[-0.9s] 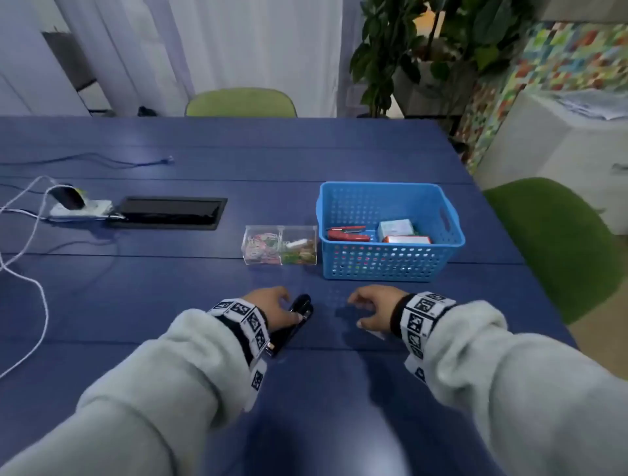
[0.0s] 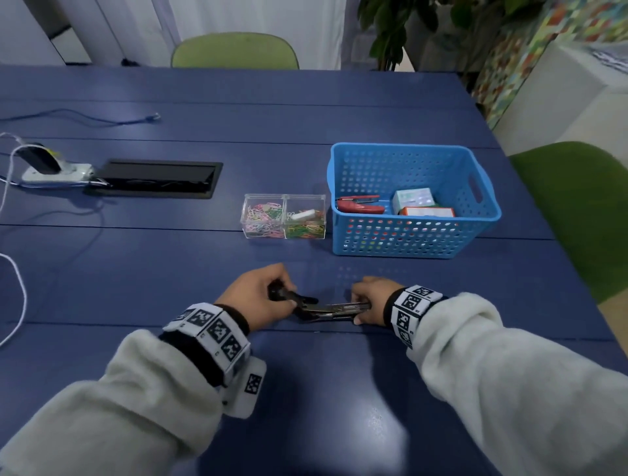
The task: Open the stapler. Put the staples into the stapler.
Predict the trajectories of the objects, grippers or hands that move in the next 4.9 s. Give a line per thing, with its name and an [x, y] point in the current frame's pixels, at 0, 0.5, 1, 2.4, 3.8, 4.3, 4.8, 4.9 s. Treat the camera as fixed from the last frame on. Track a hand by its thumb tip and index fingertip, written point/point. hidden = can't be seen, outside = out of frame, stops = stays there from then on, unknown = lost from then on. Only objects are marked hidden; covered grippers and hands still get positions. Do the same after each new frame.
black stapler: [319, 309] [335, 315] [344, 319] [351, 314] [314, 313] [312, 313] [317, 311] [316, 308]
silver strip of staples: hidden hidden [388, 308] [363, 294] [344, 309] hidden hidden hidden
left hand: [293, 305]/[290, 294] [305, 326]/[333, 295] [305, 316]/[343, 302] [349, 311]/[349, 300] [286, 322]/[303, 297] [280, 320]/[296, 298] [271, 319]/[276, 299] [277, 309]/[282, 289]
right hand: [354, 323]/[355, 304] [361, 324]/[361, 302] [385, 324]/[400, 308] [356, 298]/[361, 293] [348, 308]/[342, 304] [349, 313]/[350, 313] [361, 315]/[360, 305] [363, 314]/[363, 304]

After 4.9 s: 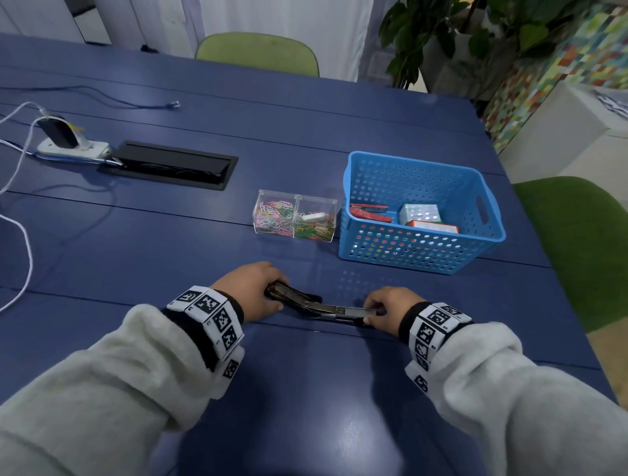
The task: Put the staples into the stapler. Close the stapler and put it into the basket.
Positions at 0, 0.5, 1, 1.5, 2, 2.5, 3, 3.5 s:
black stapler: [319, 308] [359, 307] [361, 314] [353, 312] [360, 312] [366, 317] [369, 310] [424, 217]
left hand: [282, 305]/[288, 286] [356, 316]/[359, 292] [352, 329]/[357, 307] [335, 323]/[333, 306] [345, 330]/[339, 310] [358, 322]/[341, 316] [367, 311]/[343, 312] [337, 215]/[330, 225]
right hand: [364, 319]/[364, 310] [367, 324]/[369, 313] [358, 323]/[363, 310] [360, 312]/[359, 305] [379, 309]/[379, 313] [373, 342]/[365, 308] [379, 332]/[382, 315] [439, 250]/[450, 235]

